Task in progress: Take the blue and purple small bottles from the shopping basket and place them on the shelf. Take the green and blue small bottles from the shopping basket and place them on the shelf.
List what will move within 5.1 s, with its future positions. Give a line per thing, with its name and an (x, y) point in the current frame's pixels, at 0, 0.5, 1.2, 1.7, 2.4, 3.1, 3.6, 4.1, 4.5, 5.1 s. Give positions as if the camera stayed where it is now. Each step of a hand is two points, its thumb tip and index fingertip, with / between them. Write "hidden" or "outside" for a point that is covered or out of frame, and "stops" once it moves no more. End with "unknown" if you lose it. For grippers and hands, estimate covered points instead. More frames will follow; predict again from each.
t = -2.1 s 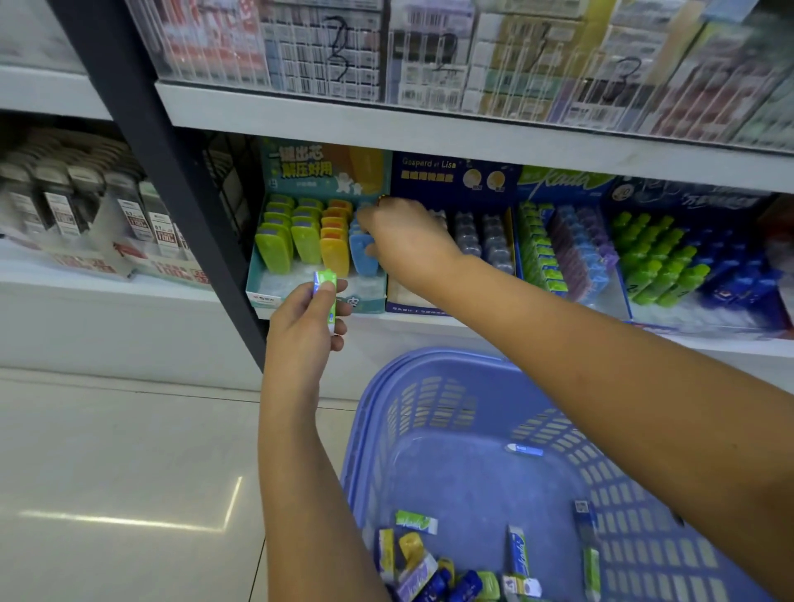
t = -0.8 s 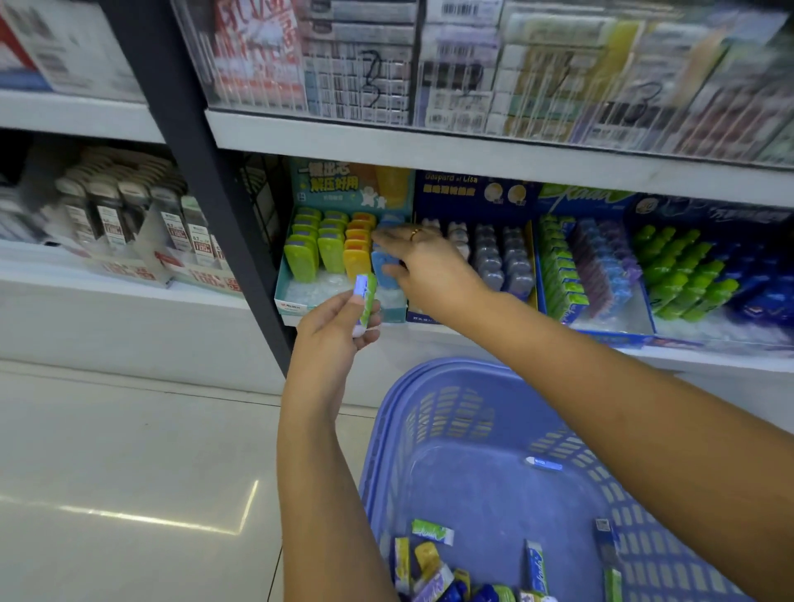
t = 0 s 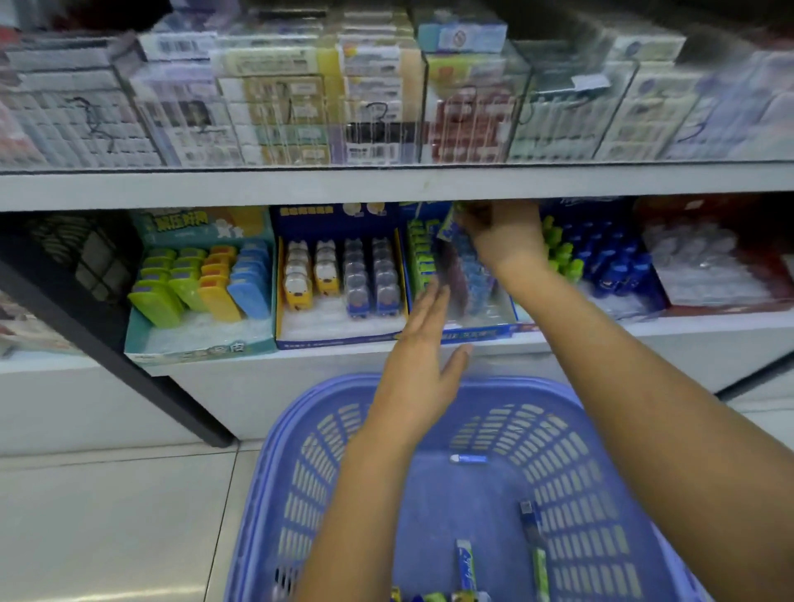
green and blue Kada eraser: (449, 225) (436, 238) (431, 237) (431, 237) hidden hidden hidden hidden hidden hidden
green and blue Kada eraser: (466, 565) (466, 565) (466, 565) (449, 519) (447, 241) (438, 242) hidden hidden hidden hidden
green and blue Kada eraser: (369, 552) (369, 552) (369, 552) (389, 520) (423, 338) (398, 312) (428, 285) (441, 254) stops
left hand: (469, 337)/(446, 279) (459, 339)/(446, 280) (387, 537)/(380, 520) (389, 524)/(381, 523) (420, 326)/(436, 330) (397, 312)/(393, 305) (426, 296)/(411, 282) (446, 324)/(433, 275) (443, 322)/(447, 332) outside/(412, 599)
right hand: (461, 211)/(467, 208) (442, 226)/(438, 223) (462, 533)/(487, 527) (455, 533)/(466, 530) (461, 223)/(451, 220) (440, 245)/(441, 232) (444, 280)/(446, 267) (439, 251)/(440, 244) (446, 256)/(463, 248) outside/(496, 601)

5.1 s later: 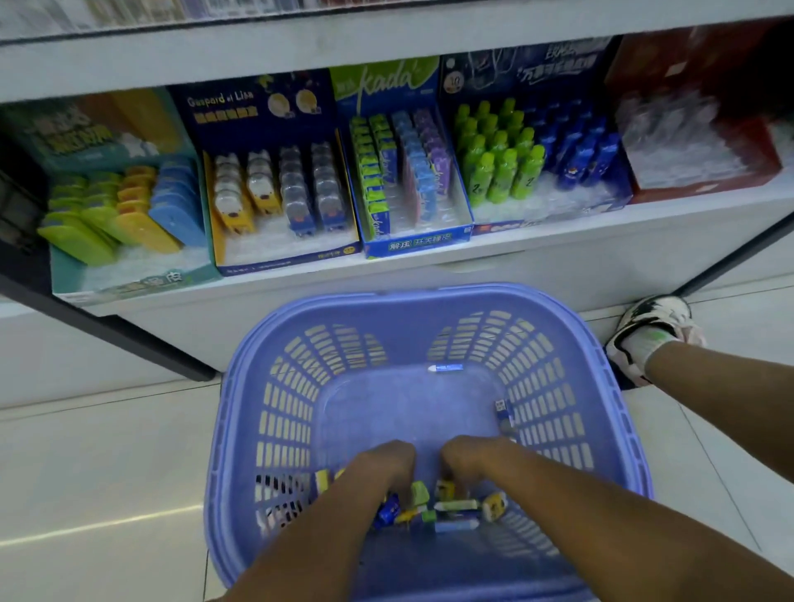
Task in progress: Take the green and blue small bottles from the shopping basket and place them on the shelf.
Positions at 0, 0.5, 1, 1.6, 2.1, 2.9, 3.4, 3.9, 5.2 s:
yellow and white cartoon eraser: (447, 489) (455, 440) (443, 284) (245, 189) (255, 205) (261, 205) stops
lime green plastic eraser case: (419, 493) (423, 499) (411, 345) (175, 255) (139, 263) (97, 228) (110, 238) stops
yellow plastic eraser case: (348, 479) (348, 479) (348, 479) (348, 479) (348, 479) (348, 479) (348, 479) (348, 479) (430, 419)
left hand: (403, 507)/(395, 487) (408, 501)/(420, 480) (421, 340)/(421, 336) (181, 238)/(196, 234) (143, 236)/(184, 237) (154, 271)/(138, 259) (153, 274)/(137, 258) (261, 297)/(273, 322) (361, 486)/(350, 469)
right hand: (463, 488)/(470, 481) (461, 441)/(471, 447) (452, 288)/(450, 277) (251, 182)/(247, 163) (258, 198)/(254, 180) (92, 212)/(81, 194) (102, 214)/(108, 211) (346, 351)/(343, 343) (435, 417)/(432, 411)

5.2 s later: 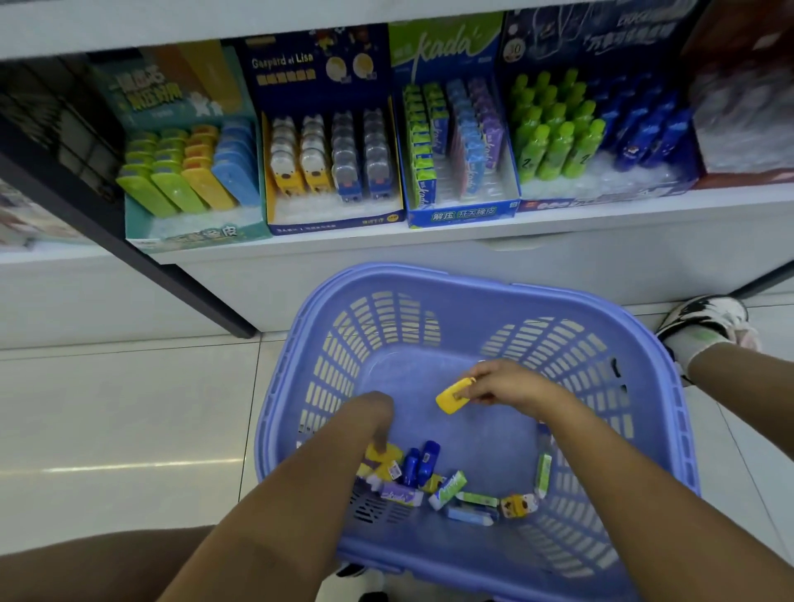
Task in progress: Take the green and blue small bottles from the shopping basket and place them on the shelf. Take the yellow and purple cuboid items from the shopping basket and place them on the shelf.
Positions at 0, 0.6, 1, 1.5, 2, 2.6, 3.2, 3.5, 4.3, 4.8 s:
yellow plastic eraser case: (455, 395) (351, 239) (230, 203) (211, 201) (196, 194) stops
yellow plastic eraser case: (382, 454) (296, 223) (155, 222) (157, 248) (157, 240) (195, 211) stops
purple and yellow Kada eraser: (348, 444) (348, 444) (348, 444) (348, 444) (348, 444) (348, 444) (348, 444) (348, 444) (348, 444) (358, 425)
left hand: (383, 450)/(373, 434) (289, 223)/(310, 224) (161, 222)/(171, 206) (159, 253)/(150, 246) (172, 234)/(139, 225) (192, 252)/(172, 221) (197, 248)/(172, 217) (196, 249)/(172, 215) (336, 293)/(341, 308) (366, 430)/(358, 431)
right hand: (460, 393)/(458, 387) (337, 269)/(335, 231) (209, 203)/(217, 184) (203, 199)/(195, 179) (160, 181)/(155, 164) (178, 200)/(182, 187) (191, 204)/(192, 196) (196, 195)/(194, 185) (379, 354)/(380, 351) (393, 462)/(384, 451)

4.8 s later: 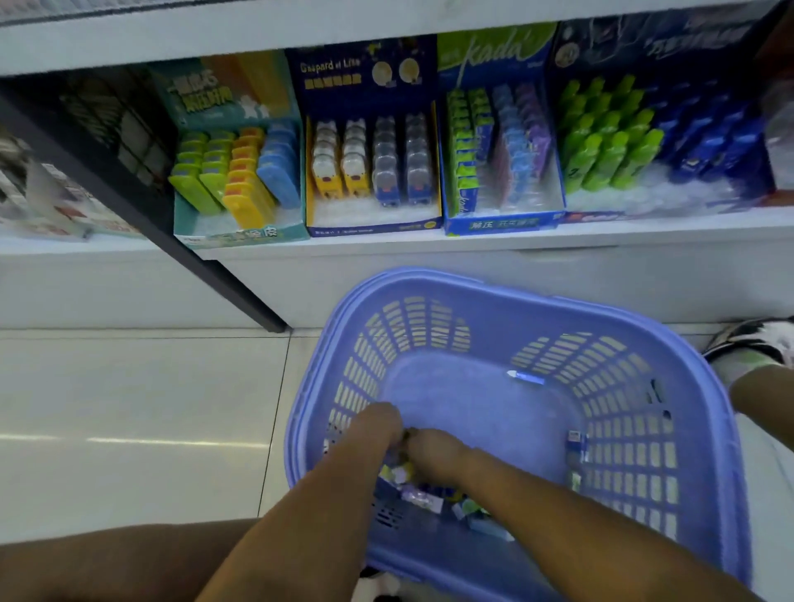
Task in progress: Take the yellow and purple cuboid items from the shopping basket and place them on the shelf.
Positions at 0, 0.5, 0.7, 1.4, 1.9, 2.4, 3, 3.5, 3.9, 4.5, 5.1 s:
purple and yellow Kada eraser: (383, 426) (394, 408) (398, 400) (366, 279) (292, 256) (296, 252) (392, 231) (574, 136) (536, 161) (539, 167) (539, 167)
yellow and white cartoon eraser: (402, 472) (405, 465) (403, 471) (402, 262) (322, 185) (324, 191) stops
left hand: (389, 433)/(381, 433) (412, 407)/(396, 404) (413, 376)/(411, 388) (398, 249)/(407, 266) (280, 224)/(304, 225) (281, 222)/(316, 228) (376, 197)/(411, 231) (510, 261)/(504, 204) (507, 263)/(508, 202) (456, 413)/(455, 406) (449, 459)/(427, 452)
right hand: (414, 467)/(406, 454) (415, 480)/(418, 459) (413, 472)/(417, 464) (390, 282)/(391, 250) (320, 176)/(316, 160) (322, 182)/(320, 169) (389, 220)/(378, 200) (590, 126)/(584, 106) (538, 154)/(531, 140) (571, 399)/(572, 393) (467, 428)/(486, 432)

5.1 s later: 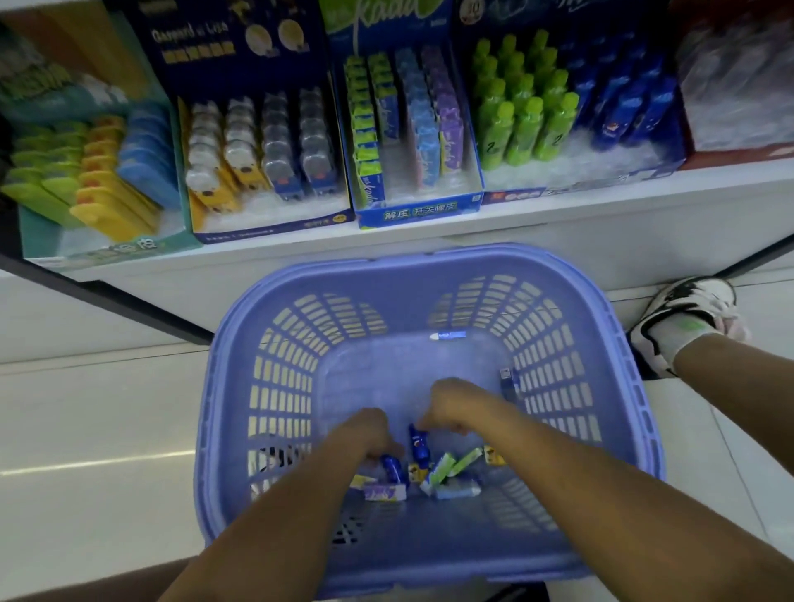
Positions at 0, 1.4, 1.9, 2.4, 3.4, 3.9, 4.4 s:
small dark blue bottle: (419, 446) (615, 105) (590, 122) stops
small dark blue bottle: (392, 468) (427, 245) (497, 260) (522, 235) (669, 135) stops
left hand: (403, 457)/(380, 453) (440, 215)/(456, 223) (511, 269)/(518, 254) (537, 249)/(516, 221) (551, 239)/(552, 181) (444, 462)/(435, 446) (441, 472)/(427, 457)
right hand: (417, 425)/(437, 426) (606, 113)/(633, 76) (590, 128)/(595, 90) (531, 208)/(535, 192) (658, 151)/(684, 110) (475, 449)/(462, 432) (472, 431)/(470, 426)

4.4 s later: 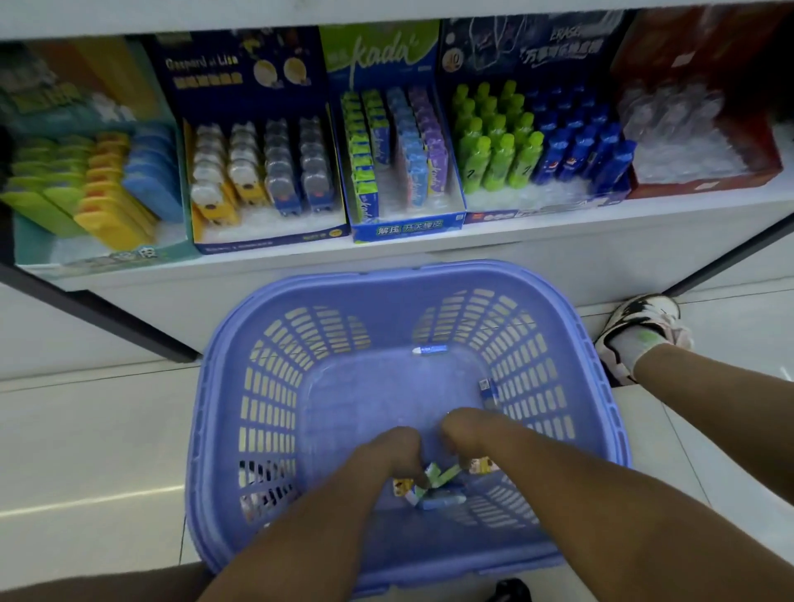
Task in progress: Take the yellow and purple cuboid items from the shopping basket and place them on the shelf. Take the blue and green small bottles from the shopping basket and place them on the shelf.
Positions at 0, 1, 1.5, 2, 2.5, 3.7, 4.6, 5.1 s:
green and blue Kada eraser: (447, 474) (451, 242) (386, 146) (383, 147) hidden (382, 145) stops
green and blue Kada eraser: (423, 483) (382, 283) (355, 258) (351, 230) (396, 128) (386, 166) stops
dark blue cartoon eraser: (486, 392) (486, 392) (486, 392) (486, 392) (486, 392) hidden (471, 345) (427, 261)
dark blue cartoon eraser: hidden (441, 476) (441, 476) (441, 476) (441, 476) (441, 476) (449, 459) (379, 317)
left hand: (426, 483)/(412, 469) (411, 252)/(422, 287) (347, 233)/(381, 247) (346, 226)/(362, 215) (383, 213)/(373, 160) (399, 470)/(396, 446) (442, 463)/(431, 456) (393, 307)/(386, 320)
right hand: (454, 441)/(452, 437) (463, 232)/(467, 221) (380, 131)/(383, 116) (373, 131)/(380, 115) (400, 106)/(403, 94) (473, 394)/(478, 380) (463, 350)/(456, 347) (430, 247)/(397, 243)

